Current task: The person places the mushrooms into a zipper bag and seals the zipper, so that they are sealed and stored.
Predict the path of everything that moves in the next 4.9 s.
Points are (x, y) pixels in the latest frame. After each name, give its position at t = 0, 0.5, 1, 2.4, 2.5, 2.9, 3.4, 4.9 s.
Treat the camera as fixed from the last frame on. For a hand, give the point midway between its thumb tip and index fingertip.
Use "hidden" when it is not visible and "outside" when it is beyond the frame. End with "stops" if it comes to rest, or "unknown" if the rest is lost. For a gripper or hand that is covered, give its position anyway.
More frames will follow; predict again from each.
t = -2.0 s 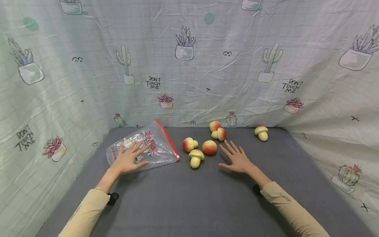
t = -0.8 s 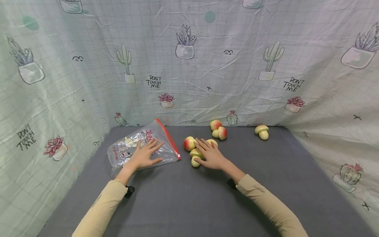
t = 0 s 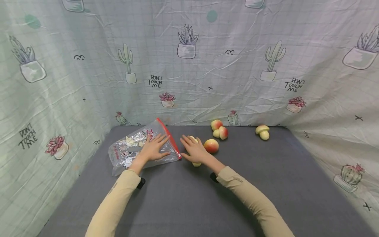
left hand: (168, 145) (168, 147) (170, 152) (166, 159) (166, 159) (166, 161) (160, 164) (167, 164)
right hand: (179, 147) (174, 147) (174, 152) (168, 154) (167, 154) (168, 155) stops

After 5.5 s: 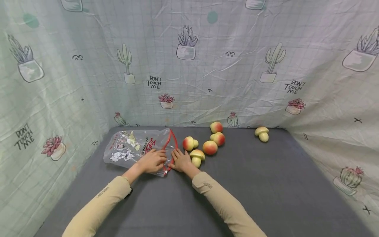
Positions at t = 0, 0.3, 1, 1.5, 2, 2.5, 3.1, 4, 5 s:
left hand: (163, 164) (160, 164) (160, 164) (161, 170) (161, 172) (162, 175) (164, 177) stops

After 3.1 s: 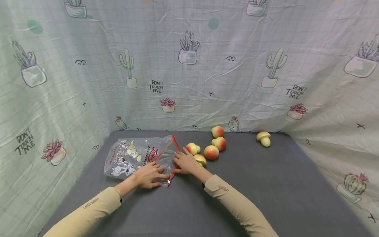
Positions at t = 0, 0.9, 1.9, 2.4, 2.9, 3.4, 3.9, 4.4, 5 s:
right hand: (172, 166) (187, 164) (226, 153) (248, 146) (264, 141) (264, 136) (264, 137) (262, 141) (260, 143)

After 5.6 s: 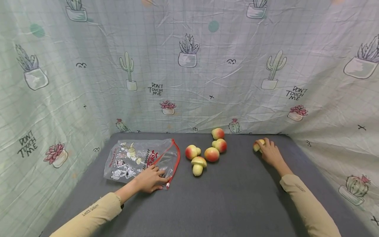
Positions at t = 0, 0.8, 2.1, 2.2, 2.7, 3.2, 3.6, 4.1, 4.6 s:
yellow toy mushroom with red-tinted cap: (259, 145) (258, 155) (226, 166) (223, 167) (213, 166) (204, 166) (198, 166) (190, 165) (182, 164)
right hand: (260, 148) (259, 156) (227, 169) (224, 169) (214, 169) (206, 167) (199, 166) (191, 167) (183, 166)

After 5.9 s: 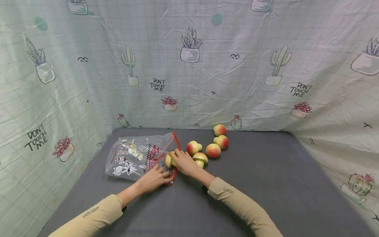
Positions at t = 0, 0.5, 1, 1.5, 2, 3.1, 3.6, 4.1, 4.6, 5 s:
yellow toy mushroom with red-tinted cap: (172, 160) (170, 160) (169, 159) (168, 158) (167, 156) (163, 152) stops
right hand: (171, 160) (175, 166) (173, 168) (171, 166) (169, 164) stops

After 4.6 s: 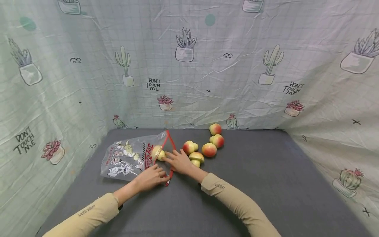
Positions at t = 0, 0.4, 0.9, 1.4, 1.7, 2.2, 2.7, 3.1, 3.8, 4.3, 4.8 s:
right hand: (164, 163) (163, 163) (161, 162) (158, 161) (158, 163) (158, 164) (159, 163) (165, 161) (182, 158) (197, 148) (207, 135)

